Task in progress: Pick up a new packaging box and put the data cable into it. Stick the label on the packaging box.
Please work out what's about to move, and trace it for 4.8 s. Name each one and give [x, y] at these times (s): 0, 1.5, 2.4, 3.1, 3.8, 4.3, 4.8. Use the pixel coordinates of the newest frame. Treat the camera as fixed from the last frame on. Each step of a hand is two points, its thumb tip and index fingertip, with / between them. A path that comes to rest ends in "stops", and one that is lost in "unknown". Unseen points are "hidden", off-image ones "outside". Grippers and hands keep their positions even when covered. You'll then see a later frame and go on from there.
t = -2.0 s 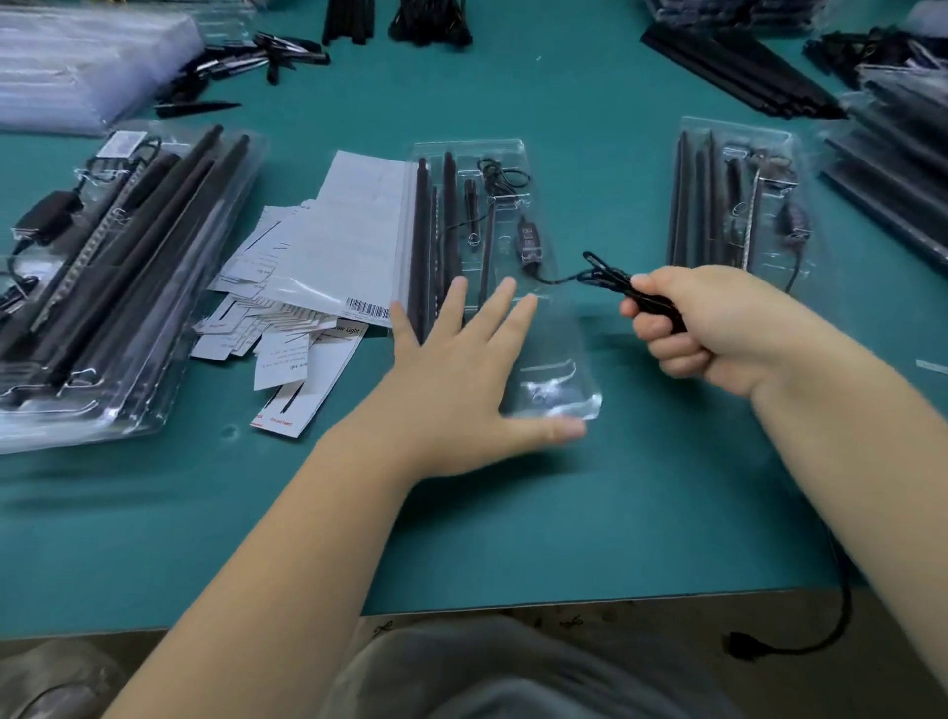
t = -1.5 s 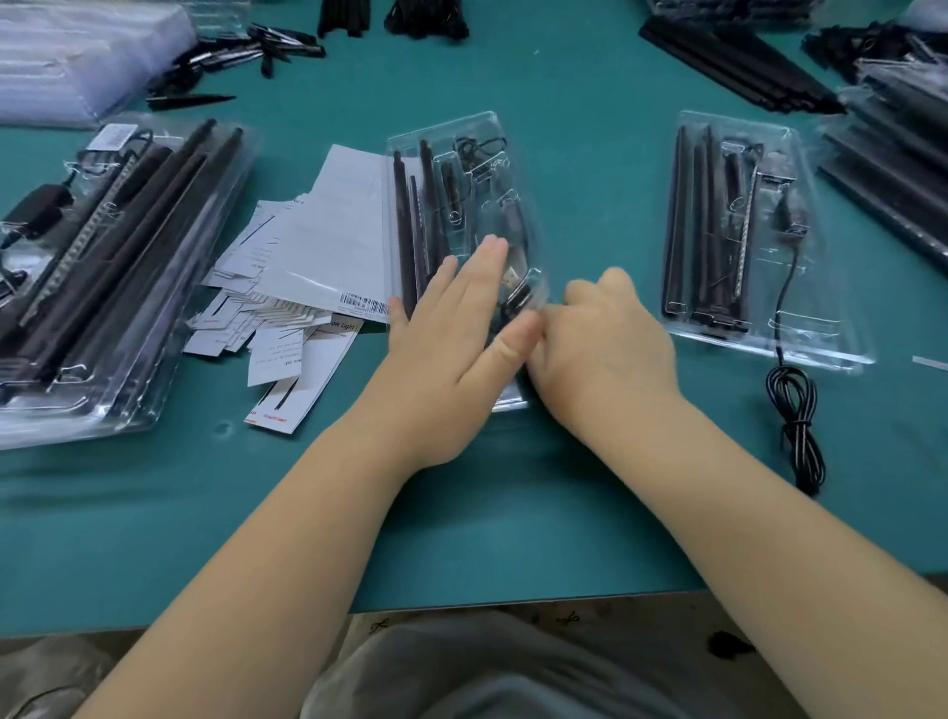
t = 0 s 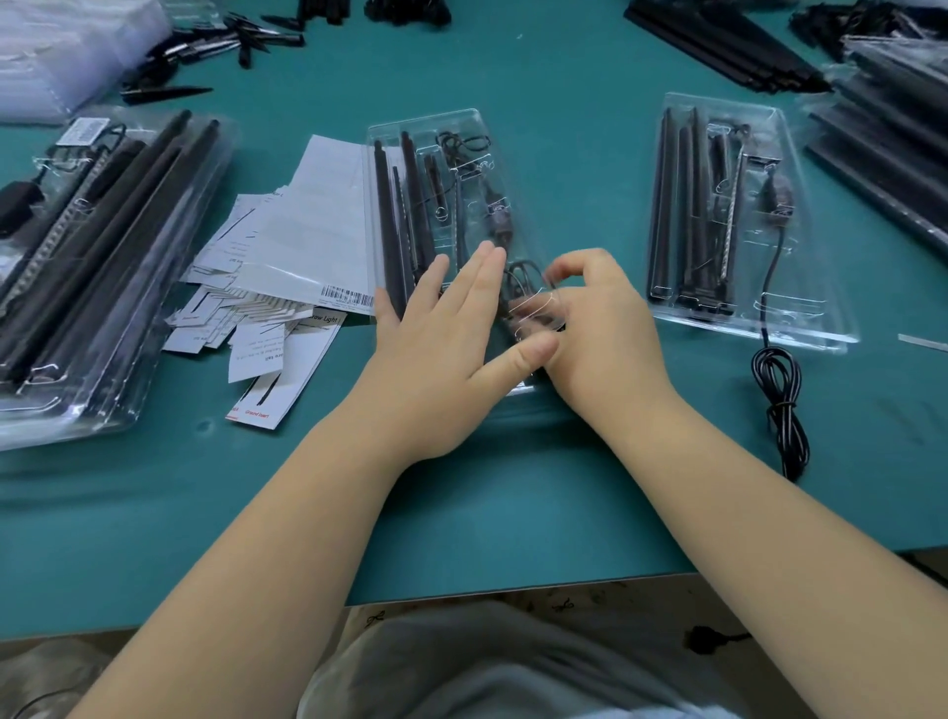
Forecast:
clear plastic blister box with black rods: [452, 245] [452, 234] [446, 216] [448, 217] [446, 219] stops
coiled black data cable: [524, 289] [492, 275] stops
small white product card: hidden hidden [529, 178] [520, 239] [521, 250] [524, 246] [574, 270]
left hand: [541, 330]/[498, 242] [223, 328]/[215, 363] [557, 326]/[497, 189] [555, 360]/[502, 186] [560, 343]/[490, 191] [555, 336]/[505, 201] [535, 303]/[504, 196]
right hand: [516, 311]/[511, 325] [510, 283]/[541, 221] [522, 290]/[539, 207] [548, 271]/[527, 228] [546, 239]/[561, 203] [513, 254]/[560, 284] [578, 276]/[593, 253]

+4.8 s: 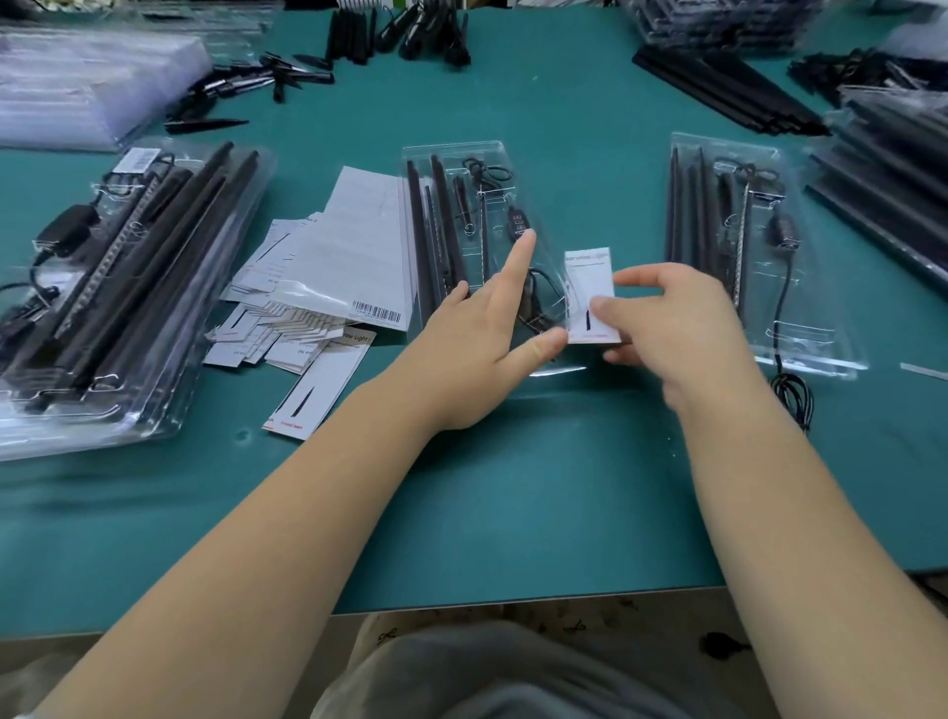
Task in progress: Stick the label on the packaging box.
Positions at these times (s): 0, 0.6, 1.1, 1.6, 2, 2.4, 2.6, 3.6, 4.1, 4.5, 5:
small white product card: [591, 295] [538, 293] [521, 300] [518, 297] [527, 307] [532, 304] [532, 302] [534, 297] [529, 295] stops
left hand: [556, 325]/[528, 227] [555, 324]/[527, 227] [565, 332]/[540, 263] [545, 315]/[562, 285] [532, 328]/[526, 269] [539, 337]/[527, 259] [543, 349]/[530, 271] [542, 355]/[524, 278] [542, 356]/[527, 276] [555, 344]/[526, 278] [562, 349]/[543, 277]
right hand: [594, 301]/[609, 280] [530, 307]/[540, 279] [535, 310]/[520, 274] [521, 311]/[495, 281] [523, 310]/[498, 272] [523, 316]/[513, 262] [518, 322]/[559, 265] [532, 308]/[565, 321] [548, 324]/[568, 310] [557, 327]/[565, 288] [593, 281]/[571, 265]

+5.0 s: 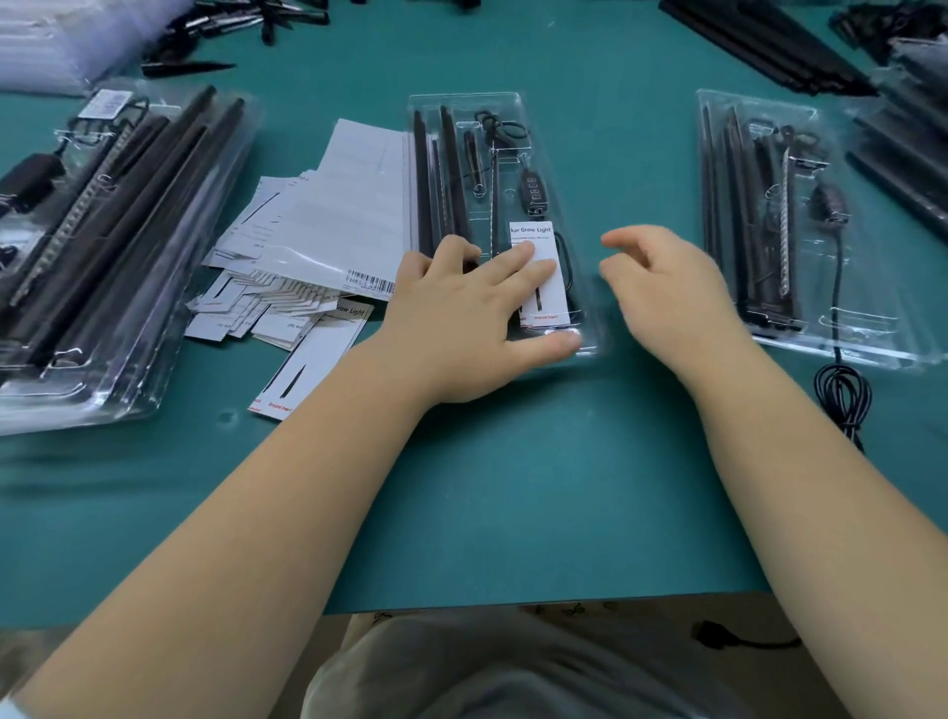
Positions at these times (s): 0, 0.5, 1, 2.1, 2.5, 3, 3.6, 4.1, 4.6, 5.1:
clear plastic blister box with black rods: [489, 213] [491, 213] [496, 197] [489, 199] [462, 169] [449, 160] [457, 166] [535, 174] [527, 214] [550, 242]
small white product card: [539, 274] [541, 272] [550, 245] [561, 216] [544, 199] [532, 199] [536, 201] [598, 263] [592, 285] [603, 359]
left hand: [577, 331]/[557, 250] [558, 352]/[547, 251] [577, 327]/[546, 226] [474, 228]/[488, 240] [458, 227]/[455, 214] [447, 223]/[442, 211] [453, 221]/[452, 211] [512, 261]/[511, 246] [491, 253]/[483, 255] [547, 293]/[479, 251]
right hand: [613, 254]/[589, 237] [583, 260]/[581, 267] [545, 292]/[558, 320] [575, 271]/[595, 289] [571, 280]/[600, 314] [552, 287]/[565, 308] [555, 274]/[581, 298] [604, 224]/[580, 245] [580, 244]/[572, 267] [564, 263]/[557, 279]

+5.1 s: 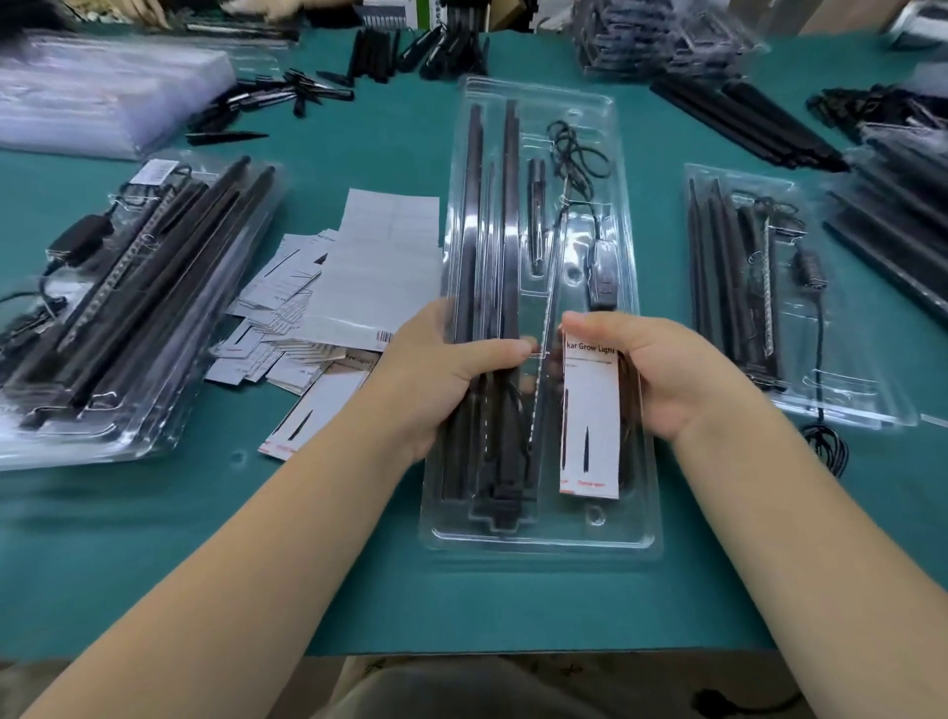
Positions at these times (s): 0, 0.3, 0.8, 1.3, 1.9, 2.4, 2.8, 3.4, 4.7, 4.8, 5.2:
clear plastic blister box with black rods: [541, 304] [535, 304] [508, 291] [585, 240] [518, 319] [556, 281] [557, 334] [547, 376] stops
coiled black data cable: hidden hidden hidden hidden [506, 365] [503, 361] [513, 385] [505, 403] stops
small white product card: [590, 412] [586, 414] [569, 382] [598, 322] [524, 398] [517, 393] [529, 411] [520, 428] stops
white label backing sheet: [378, 270] [378, 270] [378, 270] [378, 270] [378, 270] [378, 270] [378, 270] [386, 281] [485, 279] [487, 279] [479, 282]
barcode label sticker: [384, 336] [384, 336] [384, 336] [384, 336] hidden hidden hidden [399, 347] [519, 342] [510, 347] [511, 352]
left hand: [538, 349]/[480, 306] [525, 350]/[502, 317] [504, 322]/[482, 304] [543, 317]/[498, 250] [519, 307]/[553, 295] [492, 305]/[504, 316] [466, 349]/[482, 354] [363, 302]/[316, 236] [479, 291]/[480, 316] [478, 295]/[478, 318] [494, 303]/[482, 341]
right hand: [555, 322]/[549, 335] [557, 315]/[556, 334] [530, 328]/[519, 340] [601, 281]/[589, 280] [528, 318]/[503, 279] [606, 280]/[615, 250] [603, 308]/[616, 336] [617, 260]/[559, 305] [510, 335]/[508, 304] [506, 333]/[502, 310] [508, 348]/[507, 327]

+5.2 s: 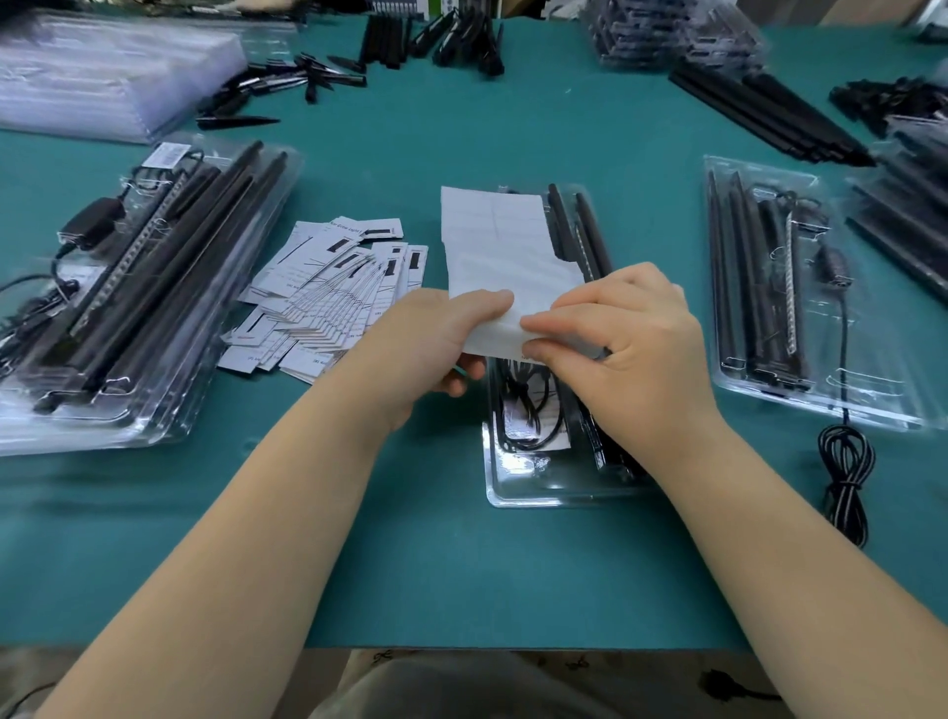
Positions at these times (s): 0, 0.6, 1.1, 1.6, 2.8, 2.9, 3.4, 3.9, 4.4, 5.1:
clear plastic blister box with black rods: [566, 371] [566, 371] [566, 371] [566, 371] [566, 371] [566, 371] [568, 341] [567, 395] [568, 401] [570, 403]
coiled black data cable: [526, 400] [526, 400] [526, 400] [526, 400] [526, 400] [526, 400] [519, 383] [509, 474] [513, 471] [521, 475]
small white product card: [541, 426] [541, 426] [541, 426] [541, 426] [541, 426] [541, 426] [538, 470] [536, 513] stops
white label backing sheet: [504, 271] [499, 272] [513, 273] [510, 272] [392, 248] [379, 271] stops
barcode label sticker: [532, 345] [533, 352] [534, 358] hidden [593, 300] [592, 306] [573, 212] [503, 243] [509, 252] [505, 254]
left hand: [515, 294]/[500, 333] [497, 285]/[486, 317] [491, 297]/[485, 313] [490, 302]/[487, 319] [342, 292]/[288, 196] [428, 280]/[376, 195] [578, 437]/[552, 335] [583, 367]/[541, 282] [558, 344]/[529, 281] [562, 348]/[508, 262]
right hand: [527, 341]/[527, 319] [528, 326]/[528, 310] [531, 321]/[527, 313] [529, 333]/[523, 322] [615, 277]/[606, 271] [605, 276]/[600, 269] [580, 182]/[587, 187] [499, 221]/[509, 222] [506, 236]/[510, 236] [480, 258]/[523, 233]

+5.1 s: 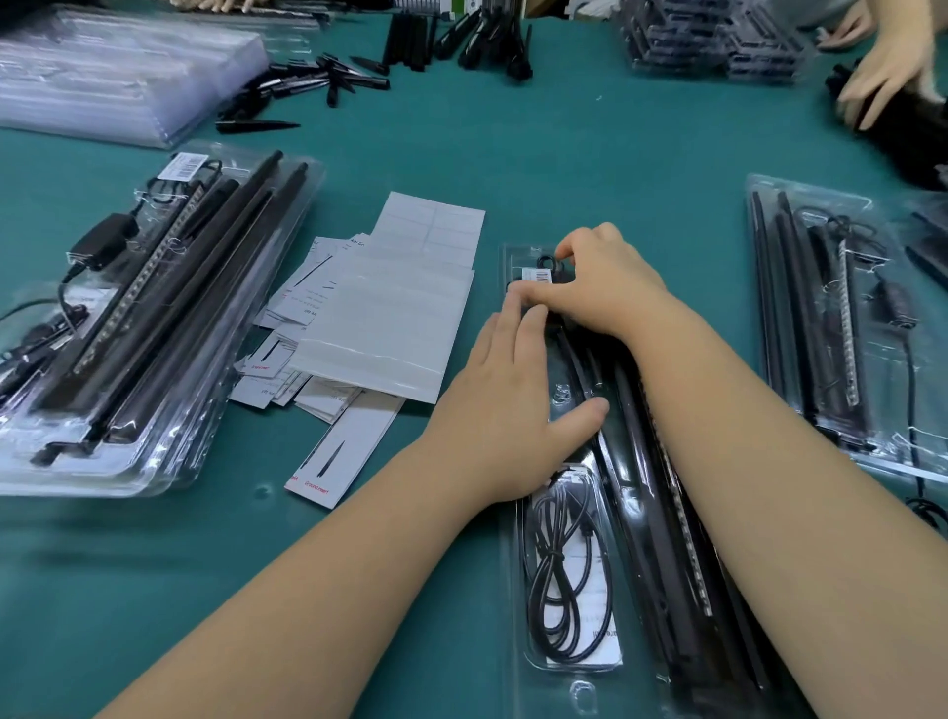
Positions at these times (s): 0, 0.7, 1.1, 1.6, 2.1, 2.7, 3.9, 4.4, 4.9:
clear plastic blister box with black rods: [610, 460] [609, 457] [616, 461] [609, 474] [590, 474] [579, 415] [59, 309] [89, 304] [64, 295]
coiled black data cable: [567, 569] [564, 568] [557, 579] [541, 582] [504, 568] [451, 502] outside outside outside
small white product card: [584, 600] [583, 599] [577, 603] [564, 588] [528, 579] [496, 511] outside outside outside
barcode label sticker: [536, 282] [538, 288] [541, 286] [533, 291] [518, 287] [510, 197] [76, 149] [120, 152] [90, 151]
left hand: [600, 394]/[541, 294] [600, 394]/[554, 317] [600, 392]/[558, 317] [562, 366]/[541, 309] [435, 298]/[449, 268] outside outside outside outside
right hand: [508, 284]/[554, 255] [531, 247]/[553, 253] [650, 244]/[639, 238] [721, 410]/[730, 369] [646, 486]/[664, 400] [655, 418]/[681, 333] [126, 290]/[185, 242] [114, 400]/[219, 291] [104, 410]/[221, 309]

